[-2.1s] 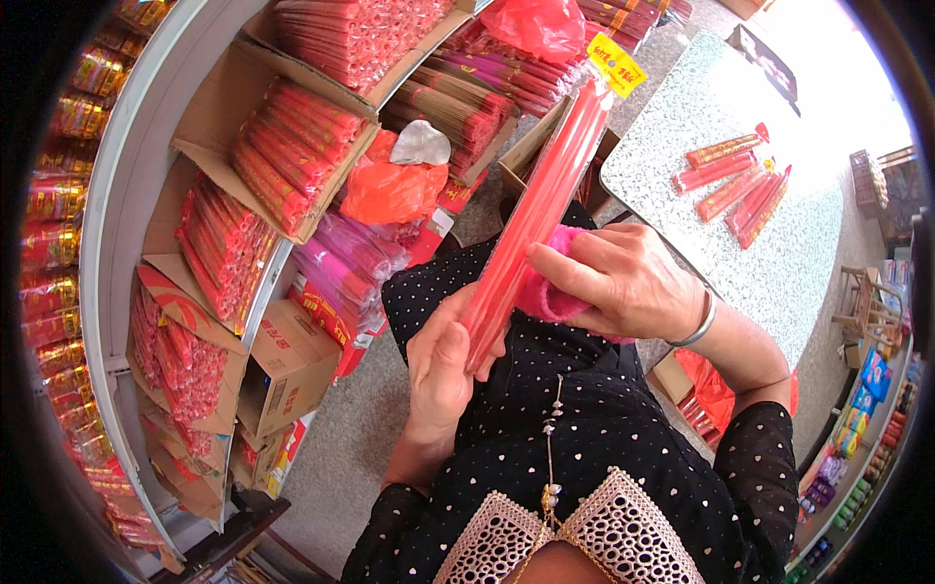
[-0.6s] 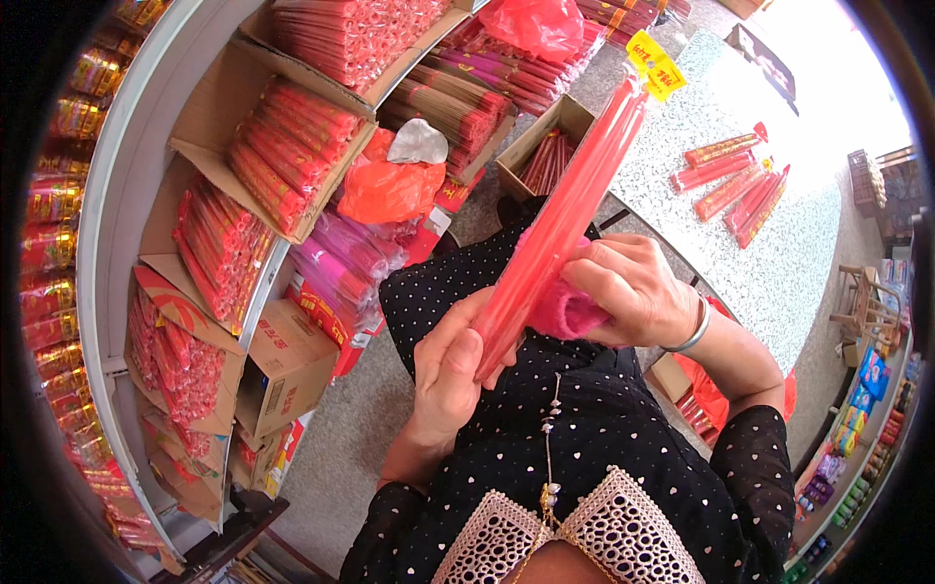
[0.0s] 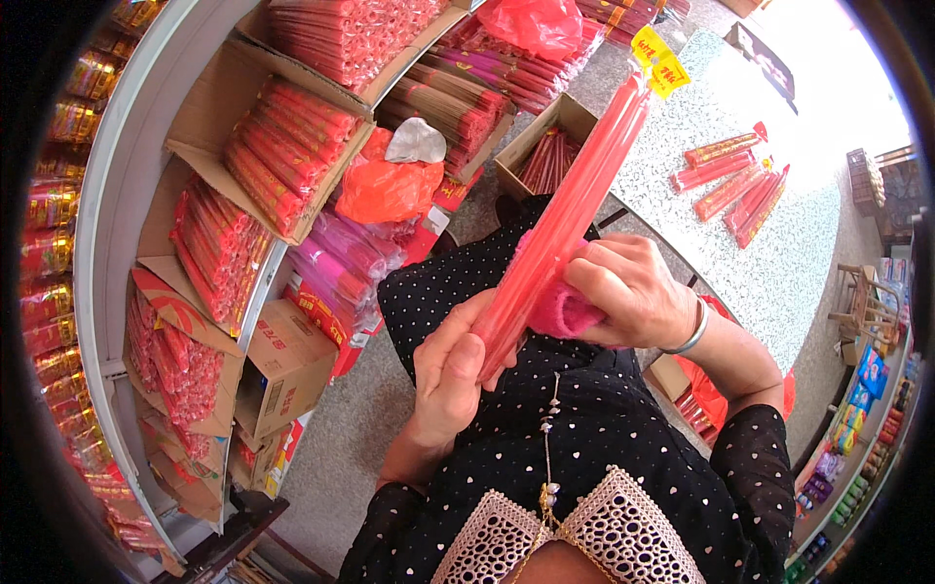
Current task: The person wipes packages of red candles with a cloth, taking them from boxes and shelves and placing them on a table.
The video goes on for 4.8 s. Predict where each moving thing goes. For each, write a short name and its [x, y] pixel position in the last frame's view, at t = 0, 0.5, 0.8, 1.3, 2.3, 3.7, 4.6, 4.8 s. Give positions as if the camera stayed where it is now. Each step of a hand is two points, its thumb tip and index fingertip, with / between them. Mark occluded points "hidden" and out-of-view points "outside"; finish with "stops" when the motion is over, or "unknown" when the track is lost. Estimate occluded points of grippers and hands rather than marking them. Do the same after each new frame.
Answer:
red candle package: [565, 216] [560, 217] [553, 210] [553, 214] [553, 217] [527, 205] [531, 214] [529, 226]
pink cloth: [562, 298] [560, 309] [560, 307] [554, 319] [558, 314] [515, 242] [519, 267] [590, 188]
left hand: [471, 333]/[504, 290] [472, 334]/[499, 290] [473, 339]/[493, 288] [483, 341]/[495, 286] [481, 339]/[495, 286] [449, 302]/[485, 271] [453, 294]/[495, 278] [457, 295]/[500, 281]
right hand: [567, 325]/[566, 271] [565, 333]/[557, 277] [556, 334]/[551, 259] [553, 343]/[546, 277] [557, 340]/[552, 273] [537, 267]/[523, 230] [544, 300]/[530, 263] [600, 205]/[597, 173]

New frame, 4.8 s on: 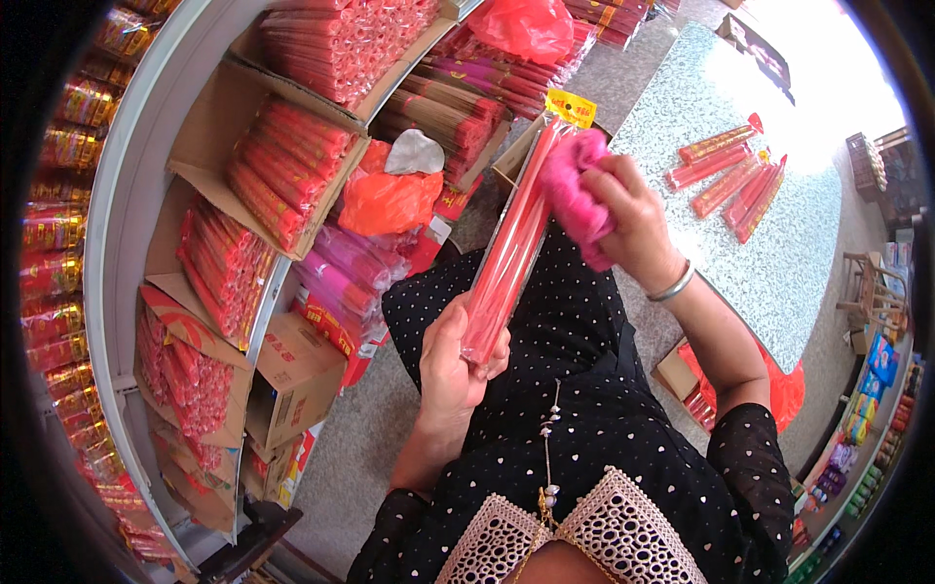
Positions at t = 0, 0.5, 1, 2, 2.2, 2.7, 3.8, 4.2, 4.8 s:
red candle package: [519, 234] [520, 209] [545, 212] [604, 238] [604, 229] [602, 241] [527, 255] [243, 284] [202, 283]
pink cloth: [579, 193] [607, 232] [593, 252] [671, 264] [582, 280] [622, 193] [678, 233] stops
left hand: [450, 305]/[493, 288] [452, 303]/[497, 277] [470, 311]/[507, 262] [578, 276]/[570, 253] [569, 272]/[575, 276] [574, 287]/[576, 287] [489, 307]/[493, 295] [260, 336]/[249, 330] [219, 296]/[216, 295]
right hand: [590, 209]/[584, 177] [610, 225]/[610, 206] [589, 246]/[593, 227] [662, 259]/[664, 242] [590, 292]/[586, 268] [628, 196]/[627, 173] [689, 238]/[688, 214] [688, 232]/[692, 212] [683, 228]/[692, 210]

